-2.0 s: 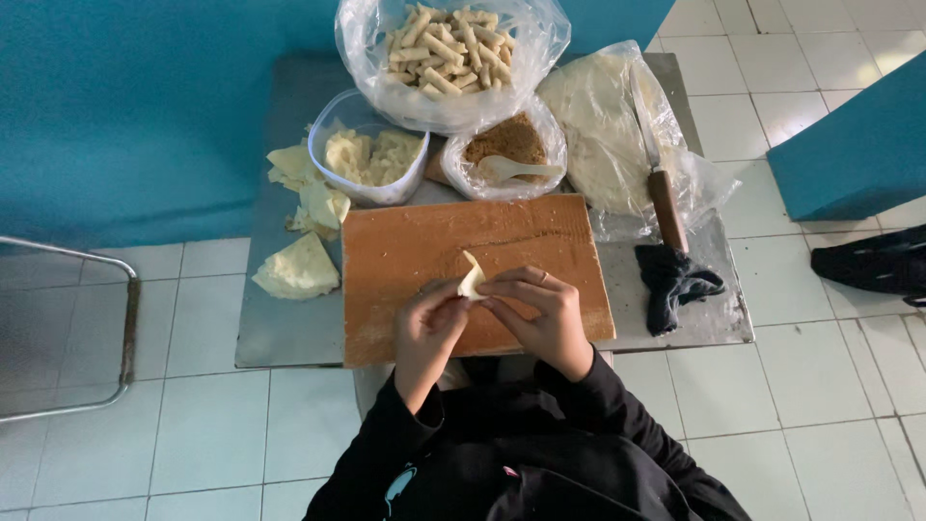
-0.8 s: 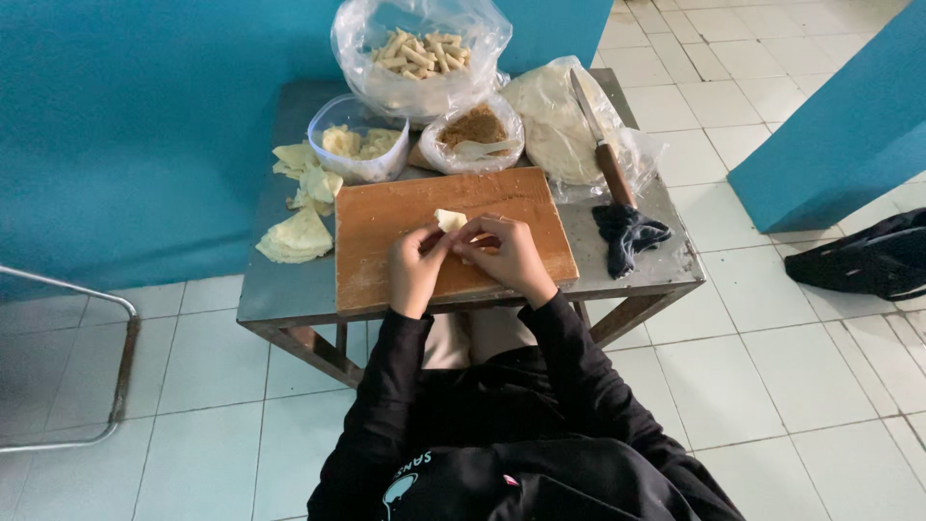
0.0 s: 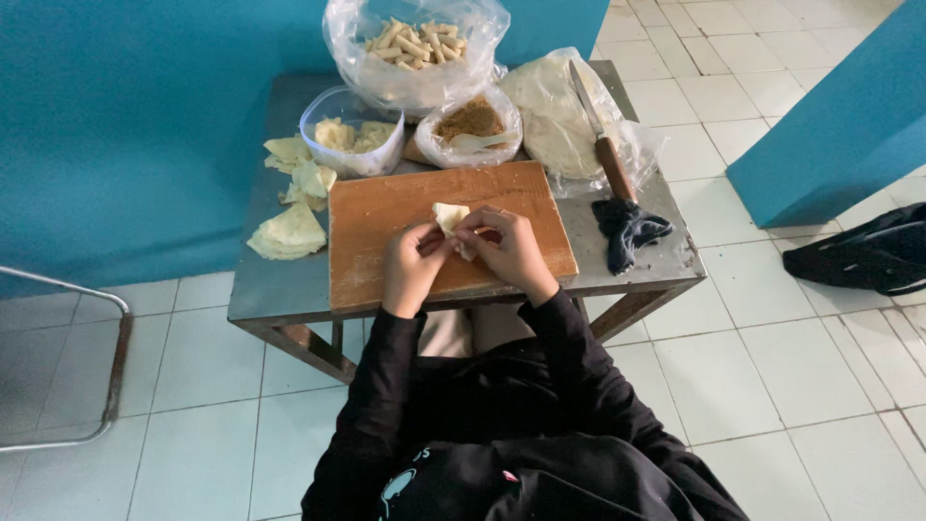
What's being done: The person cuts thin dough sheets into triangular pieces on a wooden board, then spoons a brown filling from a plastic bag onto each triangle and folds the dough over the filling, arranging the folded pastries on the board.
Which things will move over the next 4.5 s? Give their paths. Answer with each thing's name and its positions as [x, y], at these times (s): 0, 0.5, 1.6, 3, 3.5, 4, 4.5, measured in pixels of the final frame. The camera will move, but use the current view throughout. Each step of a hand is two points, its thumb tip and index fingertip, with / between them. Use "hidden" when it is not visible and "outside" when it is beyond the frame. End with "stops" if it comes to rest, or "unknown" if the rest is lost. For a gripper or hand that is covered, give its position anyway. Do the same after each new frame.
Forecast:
triangular dough wrapper: hidden hidden [463, 254] [458, 280] [451, 249] [405, 256] [405, 256]
triangular dough wrapper: [451, 221] [451, 219] [459, 237] [535, 248] [532, 254] [530, 254] [482, 260]
left hand: [475, 213]/[473, 198] [474, 216]/[456, 173] [466, 221]/[453, 225] [424, 265]/[427, 271] [446, 252]/[423, 218] [397, 268]/[386, 247] [463, 292]/[458, 262]
right hand: [445, 222]/[441, 216] [447, 219]/[444, 216] [465, 224]/[462, 222] [564, 234]/[546, 223] [561, 238]/[542, 228] [565, 239]/[548, 233] [485, 286]/[486, 277]

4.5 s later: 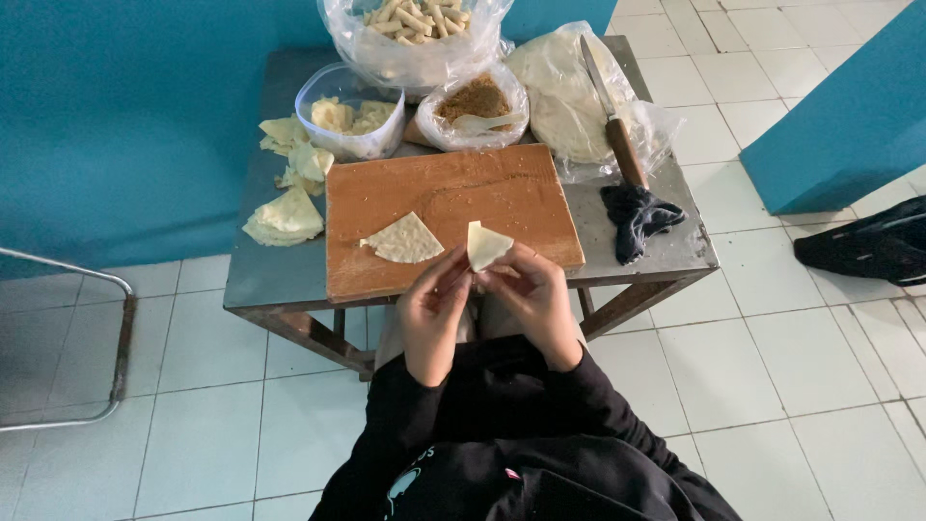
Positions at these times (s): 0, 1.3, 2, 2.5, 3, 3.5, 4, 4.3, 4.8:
triangular dough wrapper: hidden hidden hidden hidden hidden hidden hidden [489, 296] [552, 199]
triangular dough wrapper: [486, 246] [472, 266] [460, 286] [458, 295] [455, 307] [469, 300] [467, 319] [452, 314] [411, 298]
left hand: [467, 280]/[462, 248] [480, 312]/[459, 284] [465, 306]/[442, 270] [449, 308]/[435, 281] [449, 304]/[432, 277] [448, 297]/[435, 275] [473, 306]/[463, 309] [447, 297]/[440, 306] [406, 287]/[402, 301]
right hand: [489, 273]/[490, 263] [484, 303]/[479, 252] [476, 302]/[485, 236] [489, 287]/[497, 225] [468, 320]/[450, 286] [489, 284]/[481, 288] [479, 295]/[482, 294] [509, 264]/[508, 271] [553, 178]/[550, 189]

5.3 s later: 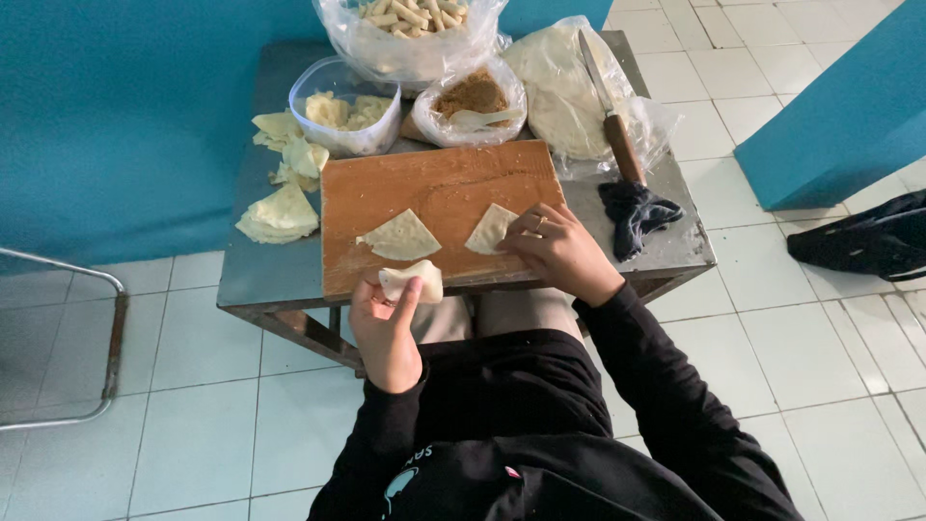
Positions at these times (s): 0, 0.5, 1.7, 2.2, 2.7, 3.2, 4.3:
triangular dough wrapper: [412, 282] [442, 287] [434, 183] [434, 183] [436, 192] [439, 193] [444, 187]
small stack of dough wrappers: hidden hidden hidden hidden hidden [247, 184] [426, 278]
left hand: [415, 281]/[396, 273] [444, 289]/[425, 259] [394, 224]/[385, 214] [349, 199]/[344, 184] [329, 188]/[320, 168] [220, 118]/[221, 128] [416, 297]/[401, 273]
right hand: [513, 256]/[499, 247] [476, 277]/[469, 288] [444, 183]/[430, 156] [446, 196]/[448, 190] [444, 208]/[436, 192] [439, 207]/[431, 192] [451, 289]/[464, 295]

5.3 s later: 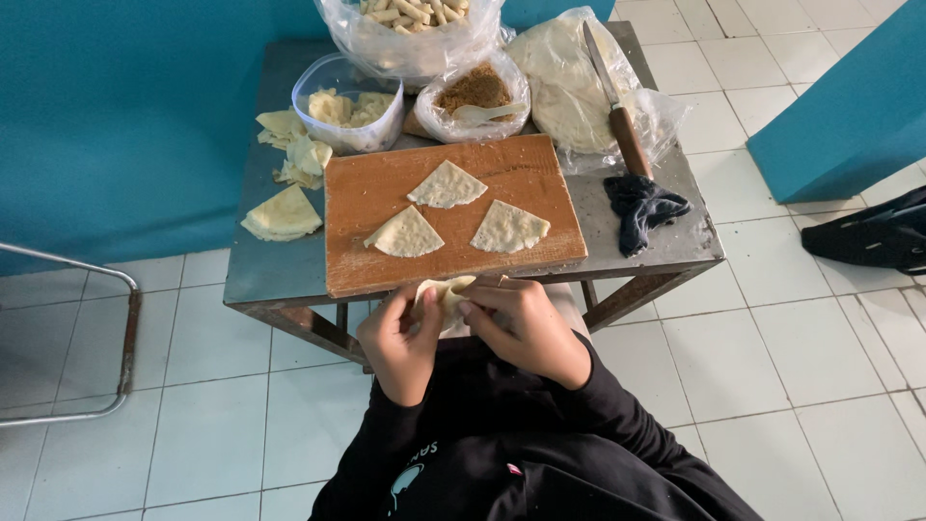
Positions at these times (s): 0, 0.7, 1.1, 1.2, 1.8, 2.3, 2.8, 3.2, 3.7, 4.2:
triangular dough wrapper: hidden hidden hidden hidden hidden hidden hidden [487, 272] [542, 198] [521, 171]
small stack of dough wrappers: [441, 292] [449, 289] [422, 290] [427, 289] [457, 282] [445, 290] [456, 277] [433, 283] [411, 287] [425, 279]
left hand: [434, 289]/[428, 285] [439, 292]/[438, 289] [391, 286]/[399, 286] [406, 290]/[407, 287] [456, 292]/[445, 290] [427, 289]/[417, 296] [462, 296]/[449, 282] [403, 281]/[404, 287] [382, 279]/[385, 278] [399, 278]/[405, 267]
right hand: [466, 308]/[459, 299] [465, 307]/[464, 301] [458, 310]/[457, 308] [456, 312]/[460, 304] [464, 300]/[468, 289] [473, 291]/[477, 292] [470, 291]/[475, 279] [506, 260]/[509, 264] [534, 187]/[538, 172] [520, 157]/[517, 118]

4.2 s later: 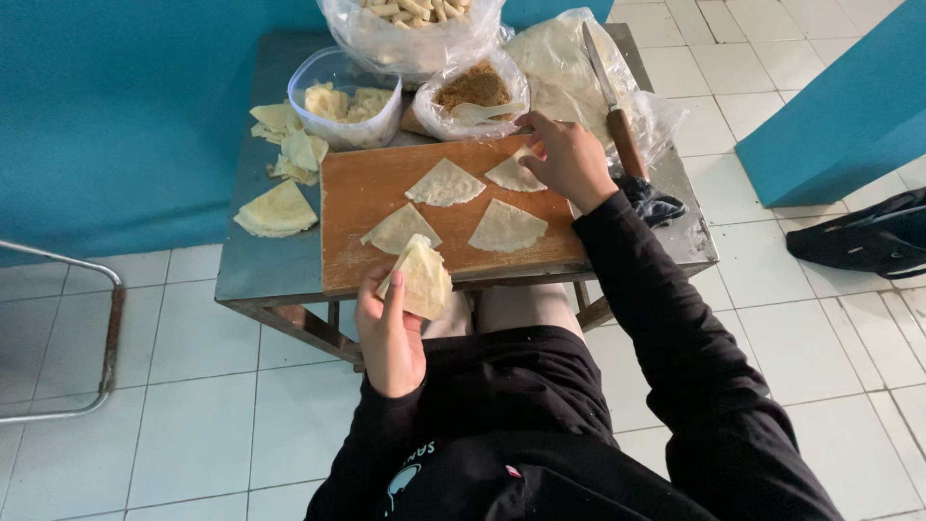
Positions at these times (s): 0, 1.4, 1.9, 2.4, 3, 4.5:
small stack of dough wrappers: [420, 279] [458, 295] [455, 293] [450, 285] [435, 262] [300, 211]
torn dough scrap: hidden [487, 246] [492, 243] [298, 118] [297, 139] [297, 139]
left hand: [394, 278]/[400, 267] [450, 305]/[426, 242] [444, 306]/[423, 244] [439, 296]/[420, 243] [429, 296]/[397, 258] [455, 305]/[466, 292]
right hand: [516, 158]/[514, 119] [503, 237]/[498, 238] [498, 232]/[498, 228] [292, 127]/[271, 83] [441, 288]/[447, 260] [512, 274]/[502, 268]

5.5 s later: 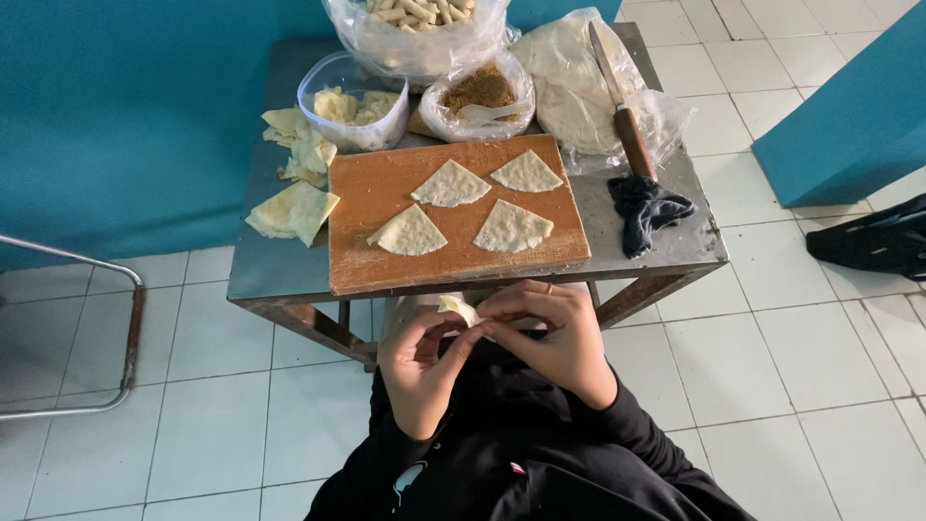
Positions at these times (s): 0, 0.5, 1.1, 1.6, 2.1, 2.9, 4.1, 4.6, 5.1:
small stack of dough wrappers: [459, 308] [473, 310] [474, 305] [467, 310] [452, 315] [337, 312] [302, 222] stops
triangular dough wrapper: hidden hidden hidden hidden [487, 286] [499, 253] [379, 189] stops
white plastic spoon: [488, 113] [488, 113] [488, 113] [488, 113] [488, 113] [488, 113] [488, 113] [483, 113] [488, 89]
left hand: [476, 332]/[463, 314] [475, 336]/[465, 294] [485, 338]/[461, 281] [469, 329]/[439, 280] [441, 328]/[408, 301] [304, 327]/[272, 318] [289, 189]/[283, 170] [300, 198]/[268, 174] [300, 219]/[276, 200]
right hand: [489, 326]/[485, 310] [488, 316]/[484, 305] [485, 314]/[489, 300] [495, 318]/[491, 308] [515, 277]/[489, 266] [526, 236]/[505, 229] [466, 111]/[463, 111] [507, 116]/[501, 111] [511, 89]/[507, 92]

